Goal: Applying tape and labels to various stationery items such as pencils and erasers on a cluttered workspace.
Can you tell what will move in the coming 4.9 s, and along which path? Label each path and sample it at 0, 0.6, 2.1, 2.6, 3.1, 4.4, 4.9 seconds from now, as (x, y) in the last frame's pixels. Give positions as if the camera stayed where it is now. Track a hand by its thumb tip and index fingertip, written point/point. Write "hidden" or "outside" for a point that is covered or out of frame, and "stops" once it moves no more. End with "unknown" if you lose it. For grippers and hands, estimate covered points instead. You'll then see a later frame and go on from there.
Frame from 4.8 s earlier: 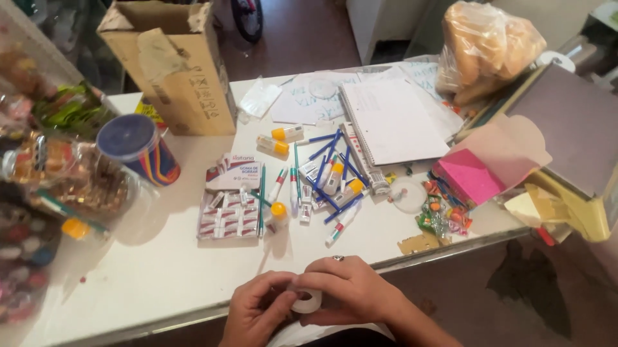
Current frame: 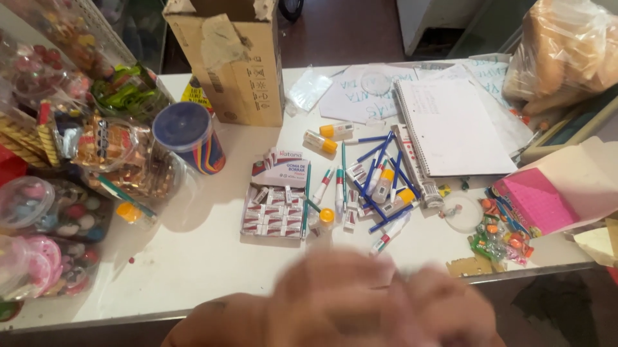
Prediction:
roll of clear tape: hidden (345, 206) hidden hidden (512, 257) (415, 231) (415, 231)
left hand: (353, 292)/(366, 269) (328, 207)/(328, 193) unknown

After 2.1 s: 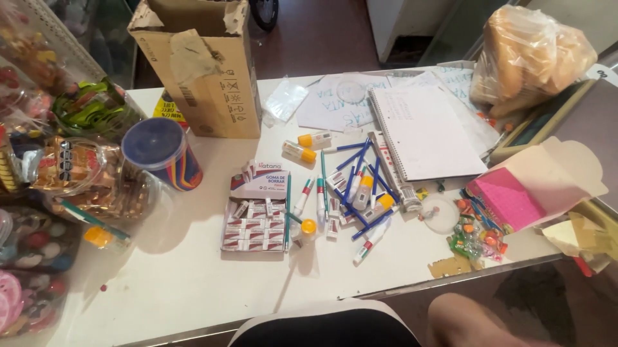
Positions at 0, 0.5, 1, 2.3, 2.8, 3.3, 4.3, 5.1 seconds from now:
roll of clear tape: hidden hidden (493, 259) (402, 239) stops

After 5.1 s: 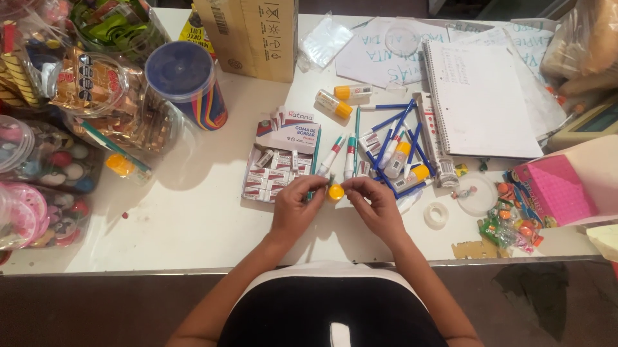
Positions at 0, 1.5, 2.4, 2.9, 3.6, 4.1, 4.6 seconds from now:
roll of clear tape: (436, 215) (436, 215) (436, 215) (436, 215) (445, 215) (419, 216) (378, 229)
left hand: (324, 190)/(329, 184) (338, 214)/(331, 189) (336, 216)/(329, 176) (337, 217)/(336, 176) (331, 220)/(328, 175) (348, 238)/(342, 212) (368, 246)/(373, 215)
right hand: (350, 191)/(343, 185) (344, 196)/(342, 190) (342, 210)/(335, 185) (346, 210)/(343, 177) (441, 226)/(442, 215) (417, 234)/(417, 224) (375, 239)/(372, 230)

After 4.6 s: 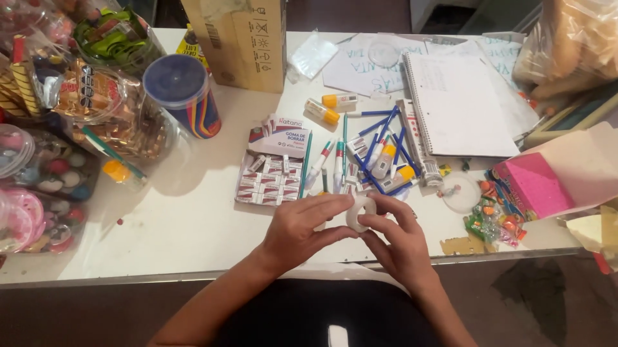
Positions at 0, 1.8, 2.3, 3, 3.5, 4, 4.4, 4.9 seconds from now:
roll of clear tape: (361, 212) hidden (512, 244) (418, 209) stops
strip of clear tape: hidden hidden hidden hidden hidden (352, 261) (347, 170) (325, 162)

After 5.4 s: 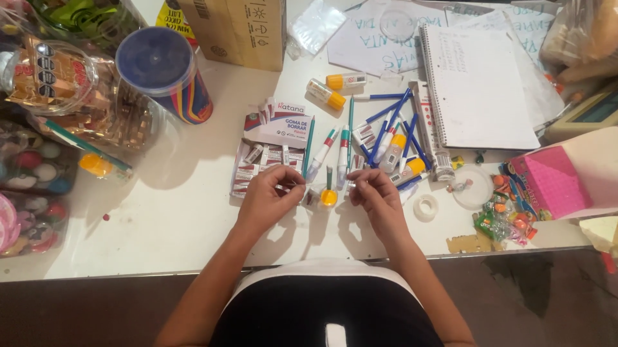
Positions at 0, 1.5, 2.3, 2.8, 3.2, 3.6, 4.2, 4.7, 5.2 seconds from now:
left hand: (304, 191)/(303, 184) (330, 217)/(317, 199) (335, 209)/(328, 187) (331, 223)/(330, 189) (328, 212)/(329, 187) (323, 221)/(328, 188) (325, 213)/(331, 187) (335, 211)/(331, 185) (335, 206)/(327, 186)
right hand: (360, 181)/(358, 180) (350, 210)/(340, 201) (344, 214)/(340, 205) (343, 215)/(337, 209) (339, 215)/(336, 208) (339, 217)/(335, 206) (339, 216)/(335, 206) (344, 215)/(340, 209) (344, 214)/(344, 211)

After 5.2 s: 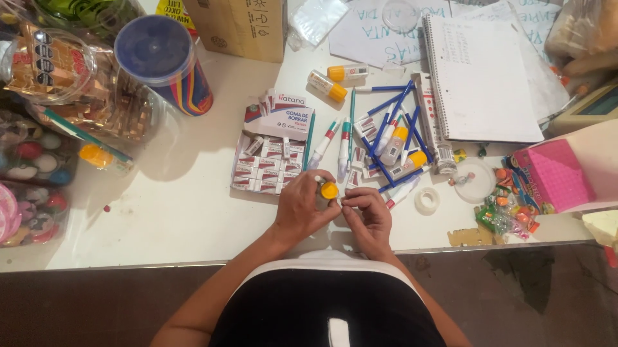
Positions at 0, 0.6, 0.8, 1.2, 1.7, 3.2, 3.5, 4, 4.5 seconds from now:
bundle of yellow-capped glue bottle, green pencil and eraser: (328, 191) (330, 190) (330, 191) (330, 187) (336, 192) (341, 188) stops
left hand: (336, 199)/(328, 178) (336, 205)/(332, 177) (329, 203)/(333, 178) (327, 198)/(329, 175) (320, 198)/(335, 175) (328, 188)/(334, 183) (326, 191)/(331, 173) (327, 190)/(333, 179) (331, 198)/(333, 175)
right hand: (345, 207)/(345, 203) (338, 209)/(337, 198) (338, 209)/(337, 198) (334, 212)/(337, 195) (334, 200)/(345, 188) (341, 198)/(346, 173) (340, 198)/(345, 175) (341, 198)/(346, 174) (345, 196)/(347, 173)

